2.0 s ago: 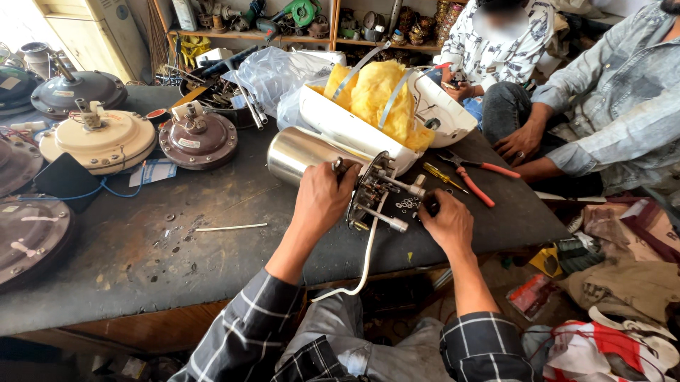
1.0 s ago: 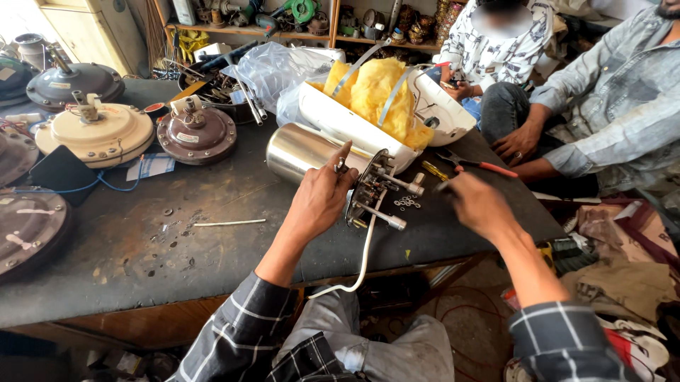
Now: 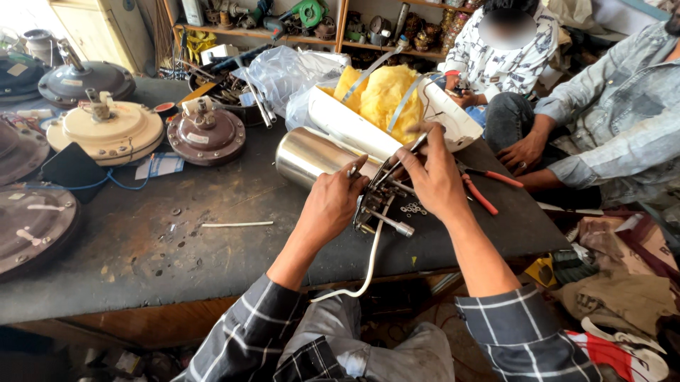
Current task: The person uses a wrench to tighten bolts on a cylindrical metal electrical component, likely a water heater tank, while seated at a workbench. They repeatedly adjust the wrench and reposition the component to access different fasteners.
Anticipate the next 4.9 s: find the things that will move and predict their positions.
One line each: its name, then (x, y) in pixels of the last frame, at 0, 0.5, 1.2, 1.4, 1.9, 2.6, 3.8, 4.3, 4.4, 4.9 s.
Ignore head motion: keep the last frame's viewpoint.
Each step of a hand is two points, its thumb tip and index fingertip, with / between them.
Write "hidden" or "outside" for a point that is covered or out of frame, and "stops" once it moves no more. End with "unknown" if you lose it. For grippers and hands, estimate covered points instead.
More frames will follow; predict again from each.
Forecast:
silver combination wrench: (404, 158) (403, 155) (398, 154) (399, 153) (401, 153) (397, 154) (368, 198) (367, 236) (366, 236) (371, 232)
dark steel open-ended spanner: (353, 175) (355, 172) (355, 173) (356, 172) (360, 173) (358, 171) (366, 160) (347, 156) (334, 150) (337, 199)
left hand: (367, 175)/(367, 152) (370, 175)/(375, 138) (367, 180)/(369, 154) (367, 179)/(374, 156) (368, 182)/(371, 153) (366, 179)/(367, 147) (370, 176)/(374, 150) (361, 161)/(367, 147) (350, 158)/(354, 146) (357, 186)/(357, 178)
right hand: (399, 149)/(409, 131) (389, 149)/(414, 118) (336, 176)/(431, 122) (340, 174)/(433, 126) (347, 176)/(428, 127) (347, 169)/(433, 118) (355, 198)/(364, 186) (369, 250)/(357, 242) stops

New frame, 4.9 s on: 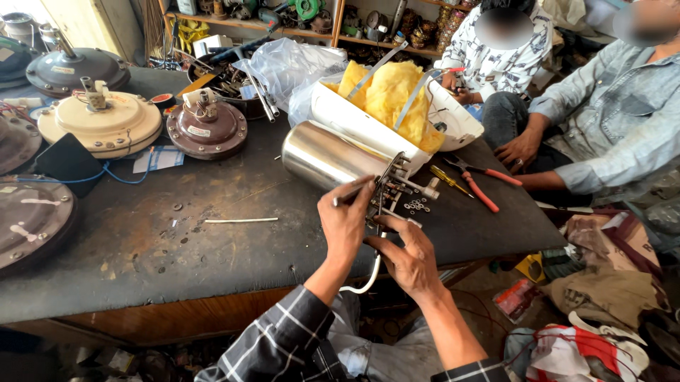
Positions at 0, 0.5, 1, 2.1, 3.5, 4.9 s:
silver combination wrench: (382, 230) (384, 234) (392, 241) (441, 228) (397, 186) (456, 208)
dark steel open-ended spanner: (350, 197) (355, 208) (363, 180) (351, 188) stops
left hand: (370, 184)/(369, 176) (371, 193)/(372, 177) (379, 173)/(378, 169) (374, 179)/(376, 171) (371, 170)/(374, 166) (370, 169)/(373, 165)
right hand: (379, 246)/(370, 237) (382, 247)/(372, 239) (392, 235)/(388, 230) (437, 218)/(435, 212) (402, 180)/(406, 185) (388, 190)/(393, 183)

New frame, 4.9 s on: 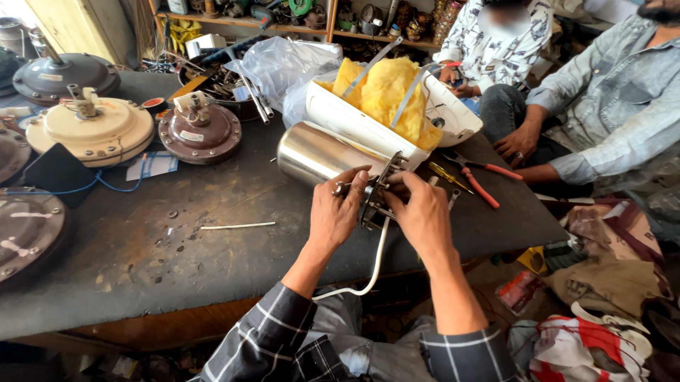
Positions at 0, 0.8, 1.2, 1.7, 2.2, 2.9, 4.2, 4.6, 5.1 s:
dark steel open-ended spanner: (342, 189) (345, 192) (342, 192) (342, 200) (340, 201) (340, 202) (339, 202) (331, 209) (328, 228)
left hand: (365, 170)/(368, 166) (367, 173)/(372, 169) (364, 175)/(371, 172) (361, 184)/(370, 173) (363, 186)/(372, 176) (363, 186)/(373, 177) (363, 188)/(372, 178) (350, 195)/(357, 182) (349, 218)/(355, 202)
right hand: (385, 191)/(390, 183) (387, 190)/(391, 182) (447, 193)/(453, 181) (415, 188)/(417, 181) (380, 187)/(387, 179) (381, 188)/(389, 181) stops

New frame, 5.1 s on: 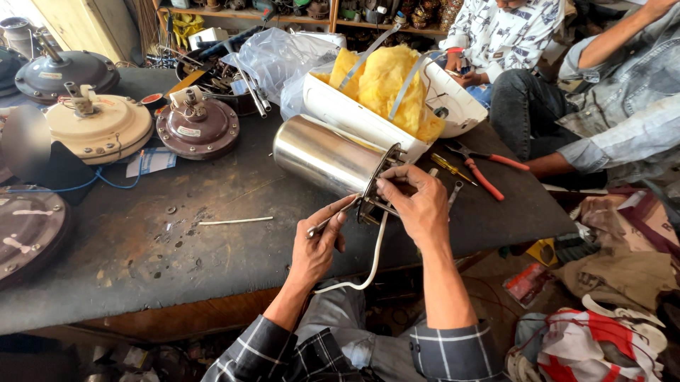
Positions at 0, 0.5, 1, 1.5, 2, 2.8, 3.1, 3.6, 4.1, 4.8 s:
stainless steel water heater tank with flange, pipes and white cord: (327, 159) (329, 159) (330, 162) (334, 162) (334, 162) (339, 180) (342, 176) (344, 176) (339, 175) (338, 177)
dark steel open-ended spanner: (324, 223) (332, 224) (334, 220) (339, 211) (349, 201) (357, 184) (371, 159) (381, 157) stops
left hand: (345, 212)/(352, 196) (348, 212)/(356, 193) (350, 208)/(356, 191) (358, 200)/(361, 183) (364, 192)/(363, 180) (378, 188)/(363, 151) (388, 166)/(374, 134) (392, 160)/(382, 137) (394, 166)/(385, 168) (392, 168)/(383, 169)
right hand: (380, 182)/(383, 177) (384, 182)/(389, 175) (455, 191)/(462, 186) (441, 198)/(445, 190) (456, 213)/(447, 205) (389, 220)/(391, 219) (396, 212)/(396, 203) (451, 174)/(445, 167) (409, 163)/(412, 154) (405, 165)/(410, 157)

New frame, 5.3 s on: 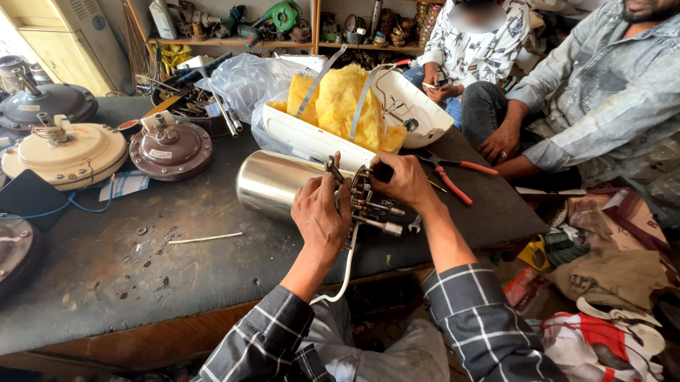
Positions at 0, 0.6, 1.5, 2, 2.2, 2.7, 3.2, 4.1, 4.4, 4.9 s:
silver combination wrench: (420, 218) (420, 218) (420, 218) (420, 218) (420, 218) (419, 215) (419, 214) (428, 167) (385, 166) (387, 165)
left hand: (346, 181)/(338, 182) (345, 180)/(337, 182) (343, 176)/(341, 154) (344, 178)/(342, 158) (342, 180)/(340, 170) (346, 171)/(351, 169) (344, 167)/(358, 158) (344, 171)/(358, 163) stops
right hand: (370, 179)/(375, 166) (368, 176)/(371, 169) (400, 200)/(401, 193) (351, 169)/(349, 143) (329, 165)/(320, 136) (351, 160)/(340, 140) (433, 217)/(417, 209) (446, 155)/(441, 147) (394, 153)/(399, 137) (413, 155)/(413, 134)

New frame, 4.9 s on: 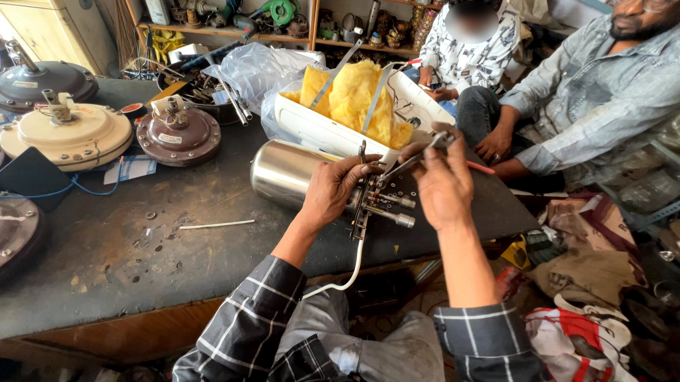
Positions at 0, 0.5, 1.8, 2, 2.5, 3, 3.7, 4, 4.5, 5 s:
silver combination wrench: (412, 158) (398, 156) (387, 150) (393, 144) (390, 147) (391, 147) (395, 145) (395, 146) (395, 148) (392, 156)
dark steel open-ended spanner: (363, 157) (363, 158) (366, 163) (367, 164) (325, 151) (335, 197) (340, 188) (353, 181) (354, 196) (352, 200)
left hand: (368, 165)/(378, 159) (369, 166)/(376, 157) (369, 161)/(368, 159) (378, 173)/(375, 150) (332, 160)/(329, 134) (348, 189)/(349, 173) (353, 179)/(350, 164) (366, 177)/(363, 162) (365, 189)/(359, 159) (360, 197)/(356, 162)
right hand: (434, 150)/(435, 130) (429, 117)/(418, 134) (382, 128)/(396, 129) (390, 121)/(399, 126) (388, 124)/(395, 124) (387, 124)/(393, 125) (388, 125)/(394, 125) (390, 123)/(396, 121) (394, 124)/(397, 123) (347, 188)/(422, 112)

